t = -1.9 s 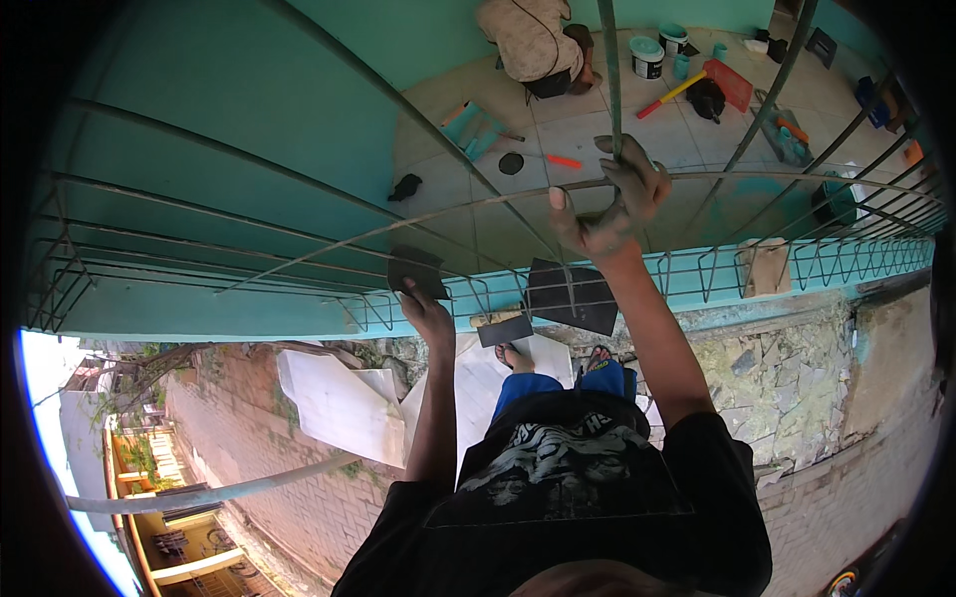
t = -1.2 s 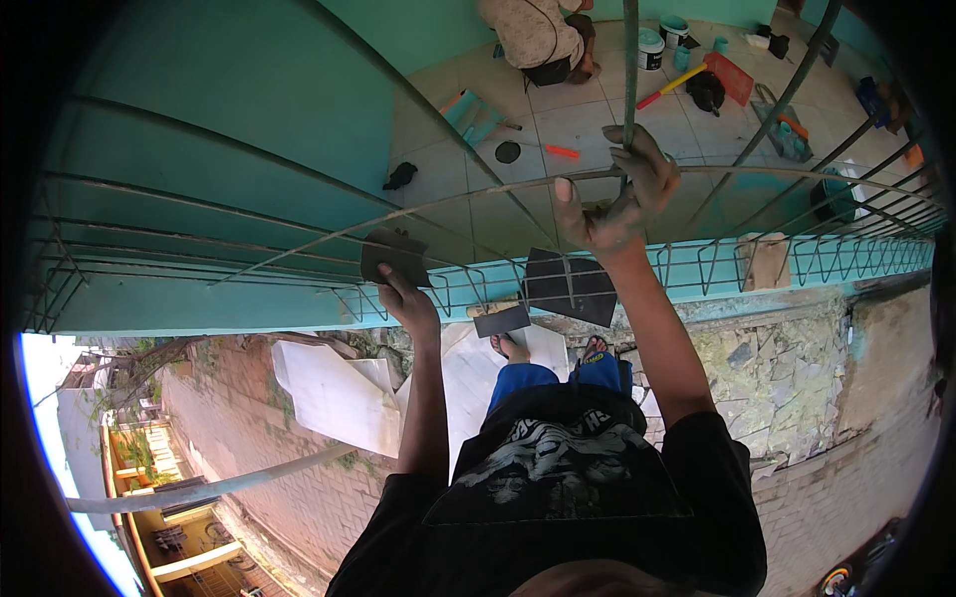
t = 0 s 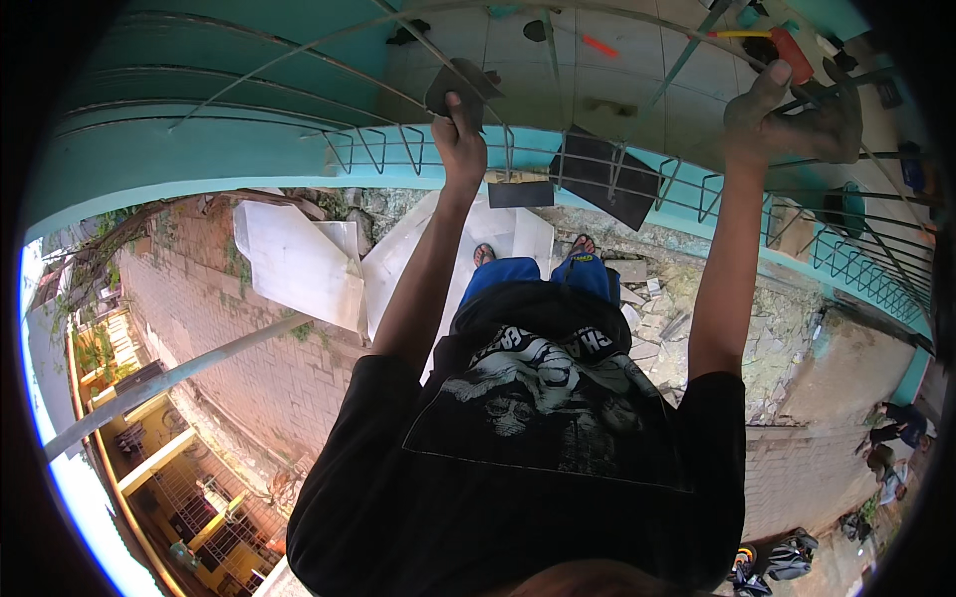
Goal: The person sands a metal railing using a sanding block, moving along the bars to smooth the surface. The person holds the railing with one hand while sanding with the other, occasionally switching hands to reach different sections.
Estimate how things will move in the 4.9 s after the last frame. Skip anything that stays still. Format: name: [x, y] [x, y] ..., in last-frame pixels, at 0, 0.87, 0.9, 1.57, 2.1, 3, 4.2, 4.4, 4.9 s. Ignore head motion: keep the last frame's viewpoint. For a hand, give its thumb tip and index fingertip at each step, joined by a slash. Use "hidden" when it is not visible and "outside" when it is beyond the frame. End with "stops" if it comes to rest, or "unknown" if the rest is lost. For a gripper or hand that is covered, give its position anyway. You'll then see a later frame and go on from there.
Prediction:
dark sandpaper sheet: [460, 90] [391, 323] [390, 322] [377, 303] [402, 247] [435, 248] [473, 88] [458, 72] [476, 101]
small folded sandpaper piece: hidden hidden hidden [516, 151] [427, 221] hidden hidden hidden hidden
left hand: [453, 94]/[470, 124] [379, 319]/[391, 321] [378, 318]/[391, 319] [365, 299]/[378, 302] [388, 235]/[394, 229] [412, 229]/[436, 243] [480, 97]/[479, 83] [459, 84]/[463, 69] [471, 110]/[471, 100]
right hand: [752, 50]/[826, 77] [480, 28]/[490, 38] [487, 36]/[498, 48] [516, 147]/[524, 128] [408, 234]/[420, 228] [465, 227]/[454, 234] unknown

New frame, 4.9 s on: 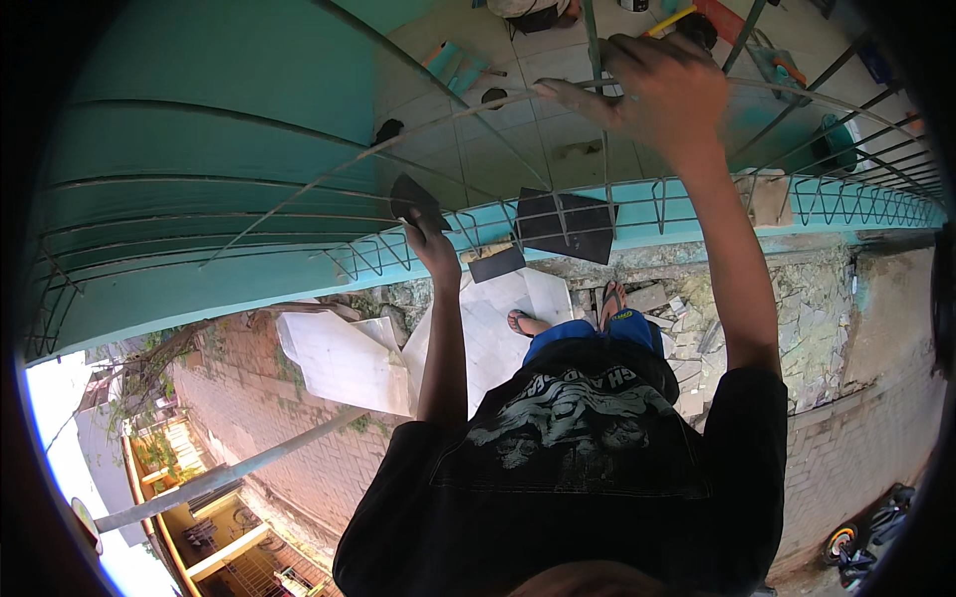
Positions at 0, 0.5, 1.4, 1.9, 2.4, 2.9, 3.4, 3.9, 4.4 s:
dark sandpaper sheet: [417, 203] [420, 201] [377, 206] [399, 206] [429, 209] [393, 212] [370, 202] [412, 209] [420, 206]
left hand: [412, 213]/[415, 202] [403, 210]/[411, 200] [396, 207]/[371, 202] [392, 214]/[390, 202] [407, 213]/[405, 195] [381, 216]/[387, 193] [370, 218]/[394, 206] [402, 223]/[427, 219] [409, 215]/[430, 217]
right hand: [561, 87]/[612, 58] [559, 89]/[617, 66] [542, 79]/[625, 81] [546, 74]/[616, 69] [550, 74]/[613, 68] [553, 71]/[619, 71] [574, 53]/[628, 52] [576, 58]/[627, 54] [556, 66]/[616, 59]

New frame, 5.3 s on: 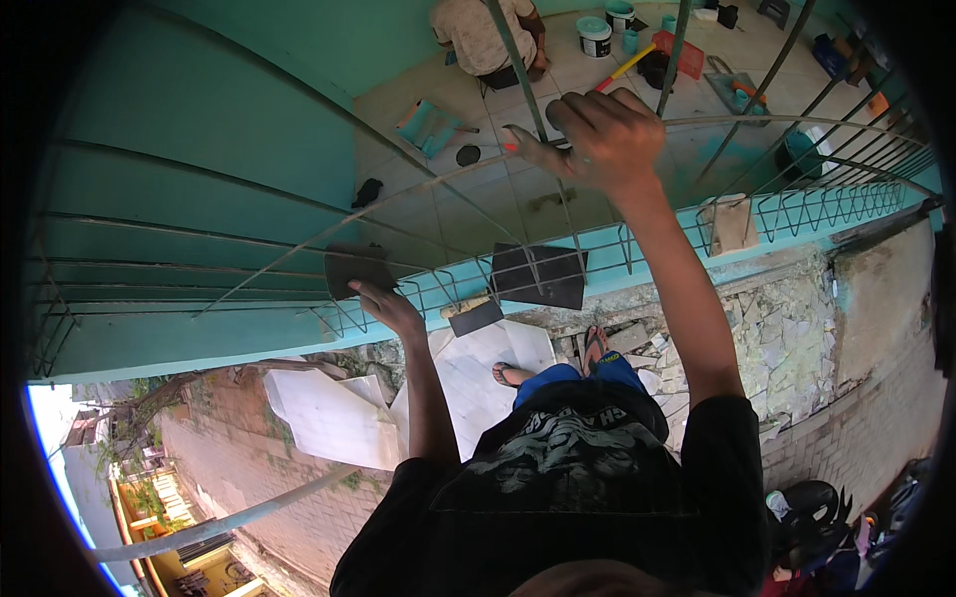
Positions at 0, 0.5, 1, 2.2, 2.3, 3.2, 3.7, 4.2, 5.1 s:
dark sandpaper sheet: [358, 272] [392, 270] [397, 261] [442, 285] [446, 296] [487, 494] [462, 382] [474, 452] [517, 369]
small folded sandpaper piece: hidden [555, 116] [557, 119] [558, 118] [557, 118] [568, 137] hidden hidden hidden
left hand: [366, 285]/[379, 274] [386, 279]/[413, 284] [397, 272]/[415, 290] [456, 282]/[463, 277] [460, 293]/[472, 287] [490, 491]/[501, 495] [467, 392]/[481, 397] [472, 444]/[482, 450] [501, 387]/[503, 380]
right hand: [515, 130]/[566, 122] [511, 132]/[562, 124] [514, 132]/[560, 122] [521, 124]/[559, 116] [519, 125]/[557, 114] [528, 121]/[565, 127] [545, 125]/[575, 129] [544, 186]/[568, 135] [522, 358]/[523, 354]

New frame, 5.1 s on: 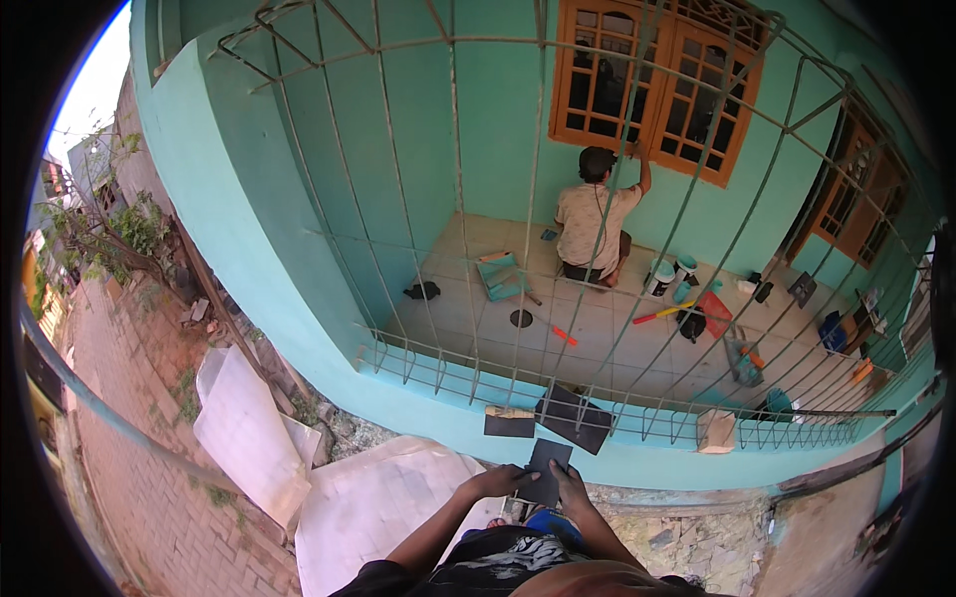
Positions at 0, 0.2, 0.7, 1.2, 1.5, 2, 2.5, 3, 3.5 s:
dark sandpaper sheet: [545, 470] [574, 474] [583, 479] [721, 376] [765, 299] [768, 281] [741, 282] [736, 278] [730, 285]
small folded sandpaper piece: hidden [531, 400] [527, 158] [551, 161] [542, 165] [542, 160] [534, 157] hidden hidden
left hand: [537, 474]/[525, 476] [545, 413]/[539, 397] [532, 141]/[532, 154] [547, 149]/[538, 152] [546, 154]/[540, 142] [543, 154]/[541, 150] [533, 149]/[538, 157] [528, 155]/[537, 175] [522, 153]/[519, 195]
right hand: [553, 463]/[548, 464] [583, 462]/[575, 458] [596, 472]/[588, 465] [727, 377]/[729, 368] [768, 307]/[763, 298] [775, 283]/[762, 283] [748, 289]/[751, 281] [746, 286]/[751, 274] [739, 292]/[746, 292]

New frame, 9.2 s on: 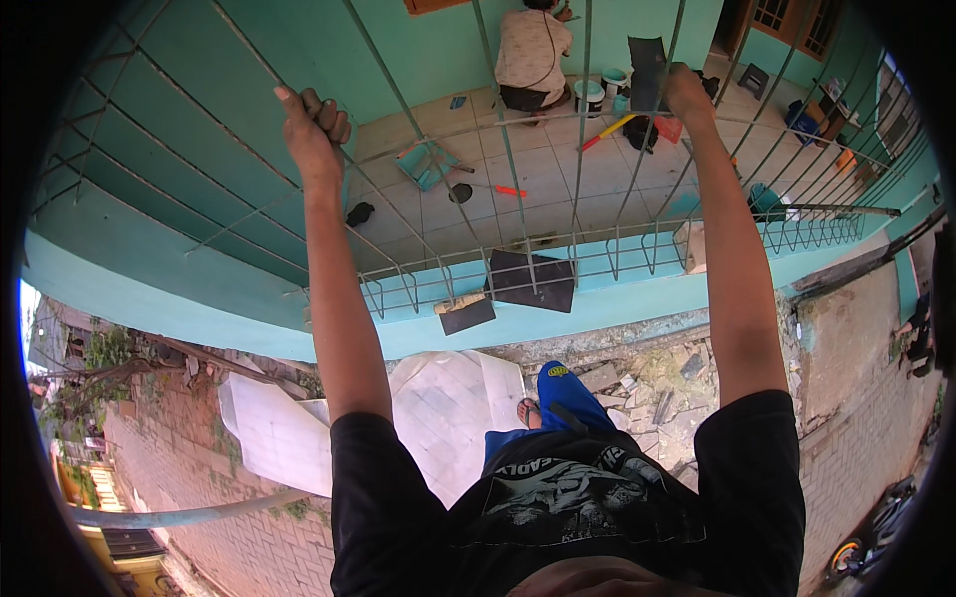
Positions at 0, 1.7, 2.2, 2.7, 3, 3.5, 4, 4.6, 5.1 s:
dark sandpaper sheet: [647, 75] hidden hidden [673, 56] [680, 63] [681, 66] [657, 69] [645, 67] [633, 64]

